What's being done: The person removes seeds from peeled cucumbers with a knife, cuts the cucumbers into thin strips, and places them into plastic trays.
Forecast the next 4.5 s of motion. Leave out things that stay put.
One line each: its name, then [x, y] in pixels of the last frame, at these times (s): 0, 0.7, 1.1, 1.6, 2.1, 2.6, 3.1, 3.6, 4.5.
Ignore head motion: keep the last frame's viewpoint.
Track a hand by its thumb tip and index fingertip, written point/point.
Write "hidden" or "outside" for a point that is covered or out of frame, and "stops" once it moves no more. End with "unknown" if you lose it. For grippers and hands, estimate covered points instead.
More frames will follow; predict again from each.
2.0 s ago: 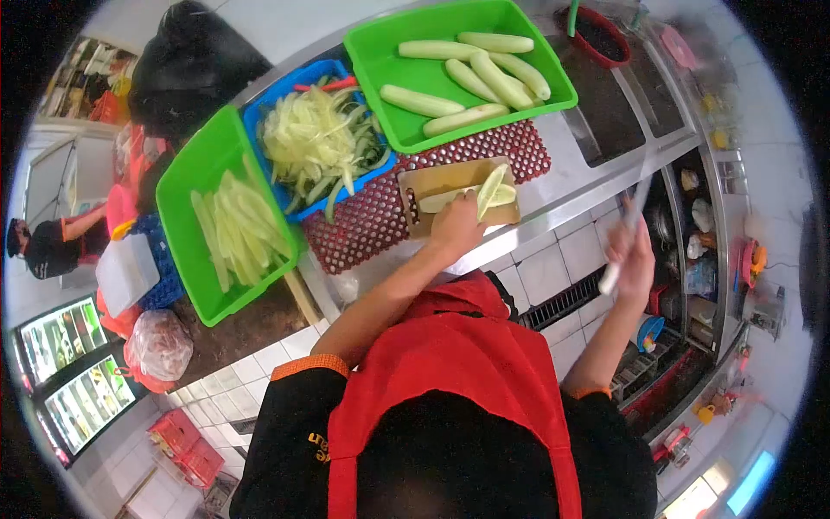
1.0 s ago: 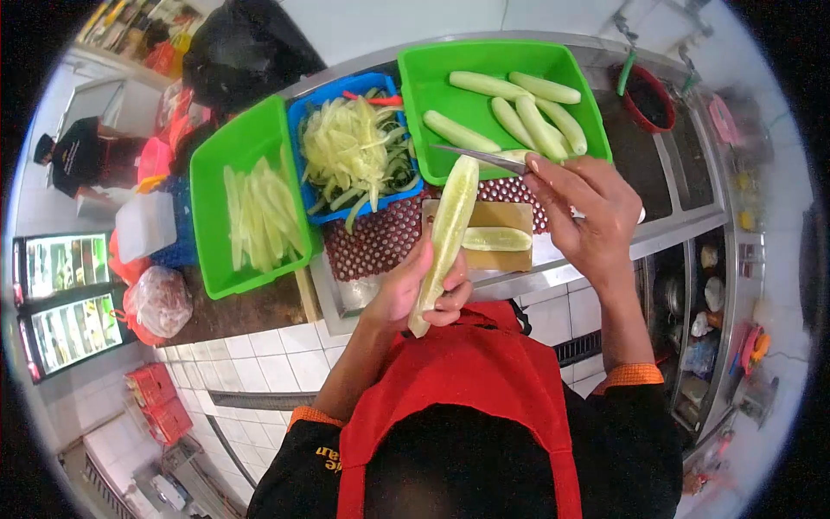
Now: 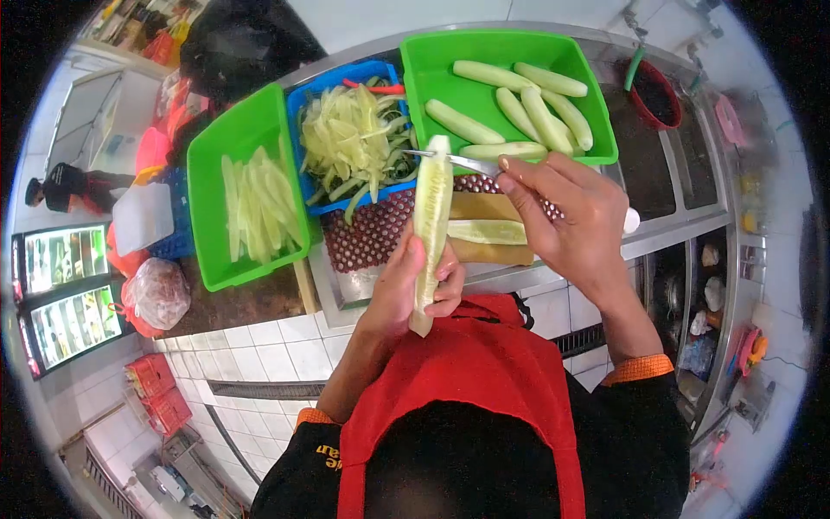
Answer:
white-handled knife: [506, 173] [481, 184] [481, 205] [466, 238] [455, 267] [446, 276] [407, 253] [405, 211] [222, 246]
peeled cucumber quarter: [431, 231] [401, 232] [394, 221] [379, 233] [359, 244] [326, 236] [305, 197] [249, 184] [176, 213]
left hand: [414, 238]/[445, 211] [379, 220]/[411, 193] [373, 216]/[399, 187] [342, 210]/[373, 181] [310, 215]/[325, 169] [275, 213]/[277, 169] [236, 198]/[246, 165] [188, 202]/[195, 155] [143, 253]/[134, 189]
right hand: [515, 185]/[514, 167] [496, 202]/[486, 175] [489, 220]/[478, 193] [469, 251]/[460, 226] [459, 280]/[449, 260] [447, 287]/[436, 268] [408, 262]/[407, 241] [411, 232]/[412, 205] [272, 280]/[204, 244]

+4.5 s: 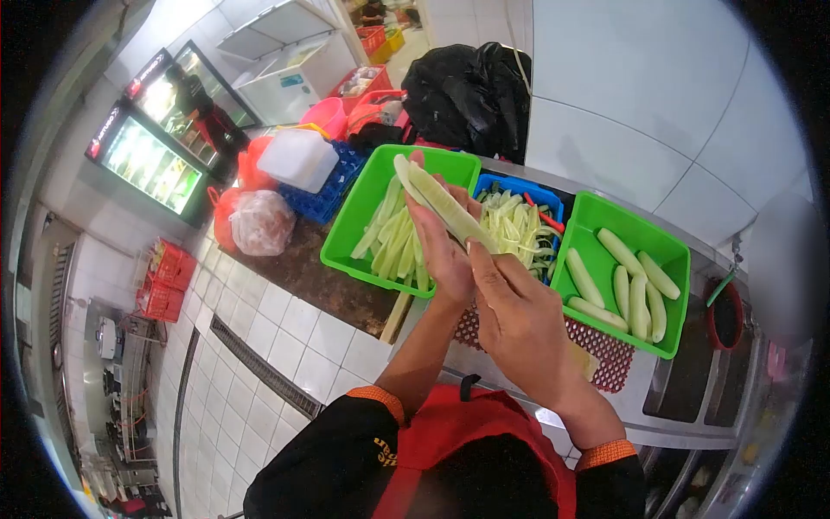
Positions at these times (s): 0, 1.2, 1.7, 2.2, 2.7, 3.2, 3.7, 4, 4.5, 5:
white-handled knife: [477, 254] [533, 267] [542, 289] [531, 260] [535, 246] [516, 247] [525, 270] [543, 275] [527, 250] [528, 275]
peeled cucumber quarter: [444, 205] [492, 189] [493, 208] [480, 210] [469, 172] [467, 167] [470, 166] [459, 163] [477, 164] [485, 172]
left hand: [410, 205]/[411, 156] [453, 151]/[471, 143] [463, 176]/[474, 164] [452, 179]/[468, 168] [456, 165]/[469, 145] [452, 163]/[460, 133] [451, 150]/[473, 132] [438, 147]/[464, 127] [455, 151]/[488, 126] [470, 156]/[485, 140]
right hand: [484, 297]/[475, 245] [536, 302]/[540, 266] [539, 307]/[543, 287] [514, 239]/[515, 237] [533, 250]/[537, 233] [521, 271]/[520, 245] [526, 285]/[530, 261] [549, 287]/[549, 267] [536, 270]/[532, 241] [527, 255]/[524, 241]

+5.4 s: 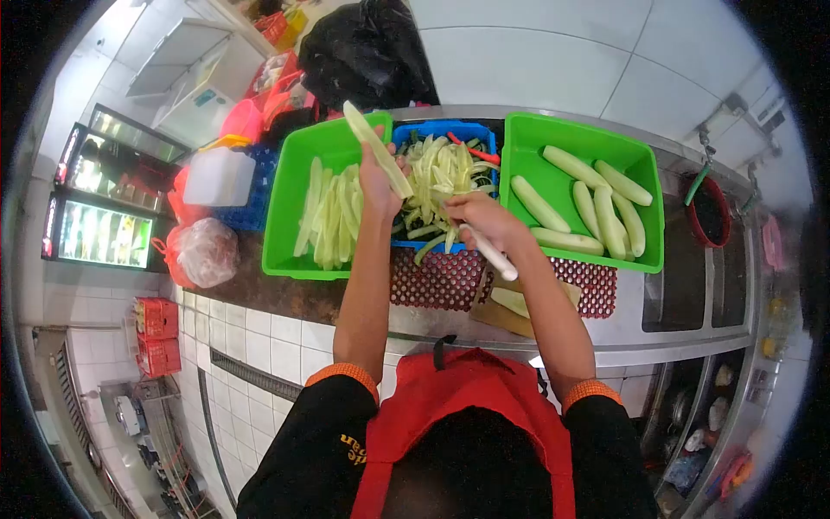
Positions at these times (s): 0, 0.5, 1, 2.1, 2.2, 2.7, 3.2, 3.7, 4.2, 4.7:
white-handled knife: [472, 234] [516, 250] [578, 350] [556, 290] [525, 280] [484, 262] [473, 223] [455, 221] [435, 219] hidden
peeled cucumber quarter: [379, 151] [335, 188] hidden hidden hidden hidden hidden hidden hidden hidden
peeled cucumber half: [521, 305] [521, 305] [538, 310] [431, 167] [420, 156] [407, 154] [427, 184] [345, 196] [360, 237] [333, 234]
left hand: [363, 141]/[380, 126] [336, 179]/[335, 175] [526, 322]/[542, 305] [377, 151]/[470, 160] [360, 141]/[459, 141] [340, 144]/[440, 128] [374, 176]/[447, 162] [235, 136]/[278, 76] [234, 162]/[290, 100] [223, 159]/[270, 99]
right hand: [451, 210]/[444, 207] [501, 214]/[482, 216] [581, 306]/[571, 308] [541, 303]/[546, 291] [506, 300]/[523, 282] [470, 284]/[480, 266] [446, 253]/[449, 226] [433, 263]/[433, 258] [425, 268]/[420, 235] [441, 283]/[433, 247]

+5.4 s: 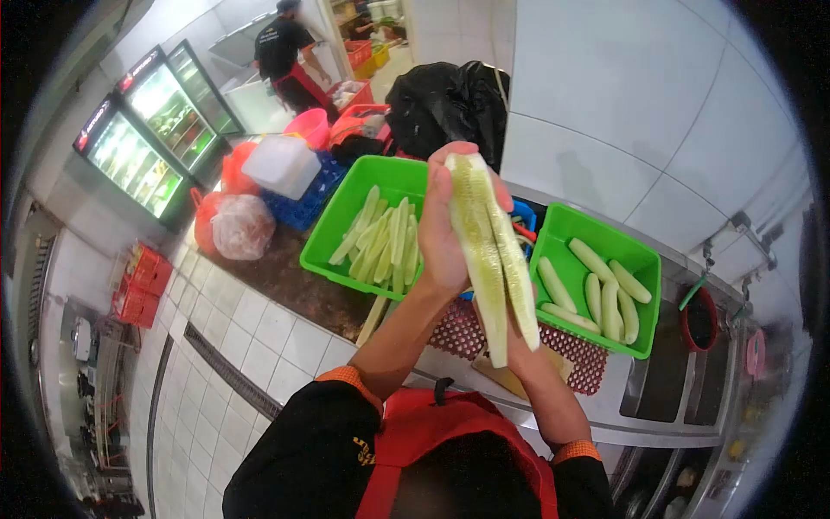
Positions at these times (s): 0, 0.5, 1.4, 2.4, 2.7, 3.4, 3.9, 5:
white-handled knife: hidden hidden [552, 247] [524, 254] [528, 310] [641, 488] [643, 465] [674, 364]
peeled cucumber half: [485, 249] [489, 259] [491, 237] [483, 260] [451, 255] [439, 250] [446, 251] [430, 223]
thin peeled cucumber wedge: hidden [518, 266] [506, 237] [505, 273] [532, 341] [522, 371] stops
left hand: [433, 166]/[471, 151] [439, 183]/[475, 166] [509, 227]/[491, 215] [502, 258]/[483, 232] [435, 234]/[461, 248] [437, 223]/[464, 231] [448, 226]/[468, 229] [400, 204]/[444, 205]
right hand: [474, 285]/[485, 255] [476, 267]/[485, 244] [517, 228]/[517, 219] [507, 230]/[508, 240] [525, 303]/[528, 308] [655, 483]/[656, 475] [657, 459]/[655, 454] [701, 328]/[693, 319]

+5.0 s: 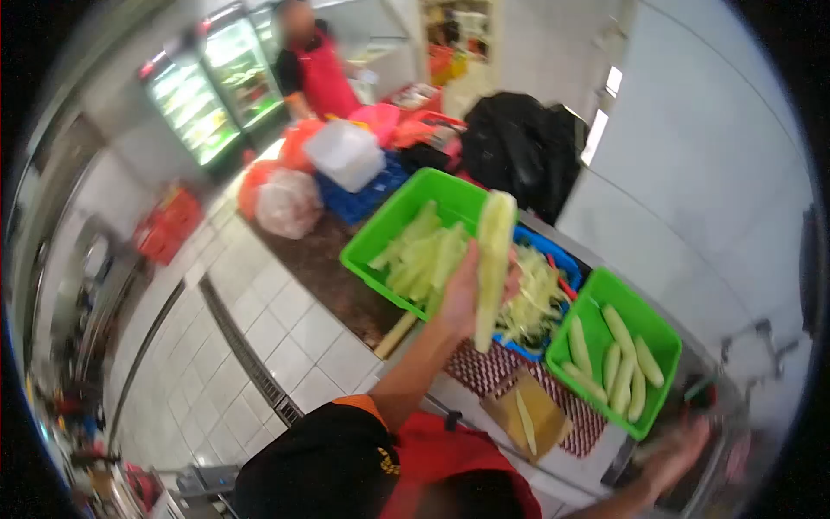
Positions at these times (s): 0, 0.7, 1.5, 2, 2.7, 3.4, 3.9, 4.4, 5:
white-handled knife: [668, 454] [595, 288] [559, 304] [564, 296] [545, 299] [551, 287] [532, 301] [513, 335] [546, 329]
peeled cucumber half: [493, 266] [527, 310] [536, 299] [529, 317] [506, 328] [512, 299] [505, 287] [490, 268] [499, 259]
left hand: [469, 239]/[512, 252] [508, 280]/[555, 302] [532, 250]/[564, 263] [529, 273]/[555, 279] [508, 297]/[522, 305] [496, 267]/[528, 269] [482, 254]/[524, 256] [465, 232]/[501, 232] [461, 236]/[494, 215]
right hand: [702, 427]/[698, 417] [598, 302]/[605, 281] [563, 321]/[572, 298] [563, 306]/[568, 287] [541, 294]/[542, 286] [552, 308]/[557, 280] [535, 333]/[539, 295] [509, 365]/[516, 323] [543, 338]/[557, 306]

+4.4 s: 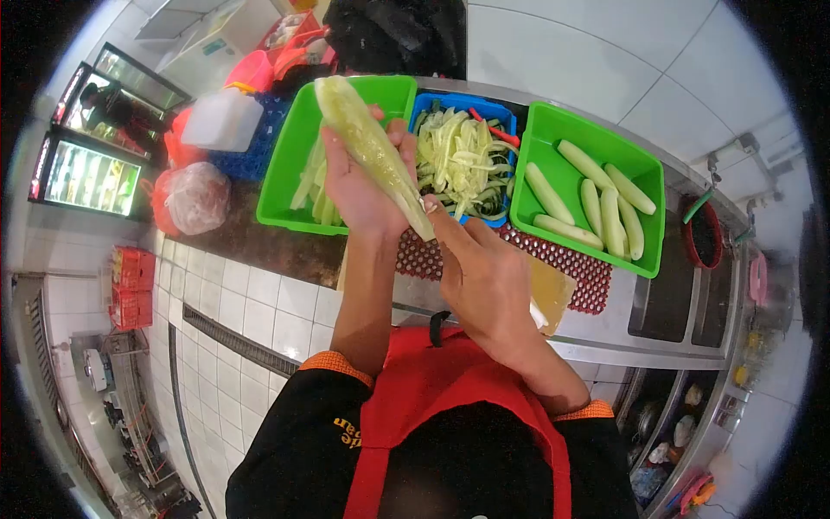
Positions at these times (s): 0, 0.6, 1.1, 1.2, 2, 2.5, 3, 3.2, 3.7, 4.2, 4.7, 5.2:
white-handled knife: [438, 218] [464, 197] [379, 150] [380, 153] [408, 184] [438, 194] [487, 174] [484, 172] [492, 133] [506, 130] [512, 155] [597, 221]
peeled cucumber half: [372, 153] [369, 139] [350, 123] [352, 122] [369, 113] [388, 119] [434, 143] [452, 153] [442, 162] [447, 171] [379, 170] [407, 179]
left hand: [324, 129]/[365, 108] [309, 138]/[344, 93] [335, 149]/[322, 99] [336, 143]/[315, 90] [317, 108]/[347, 77] [339, 83]/[384, 77] [401, 107]/[426, 101] [433, 113]/[464, 114] [429, 126]/[456, 142] [441, 134]/[464, 150] [378, 141]/[374, 133] [525, 300]/[539, 287]
right hand: [451, 255]/[433, 202] [467, 210]/[467, 162] [411, 208]/[384, 139] [412, 208]/[382, 133] [437, 249]/[417, 185] [458, 247]/[447, 187] [484, 191]/[489, 163] [463, 154]/[479, 129] [478, 109]/[491, 98] [487, 109]/[500, 95] [487, 134]/[489, 126] [591, 192]/[580, 189]

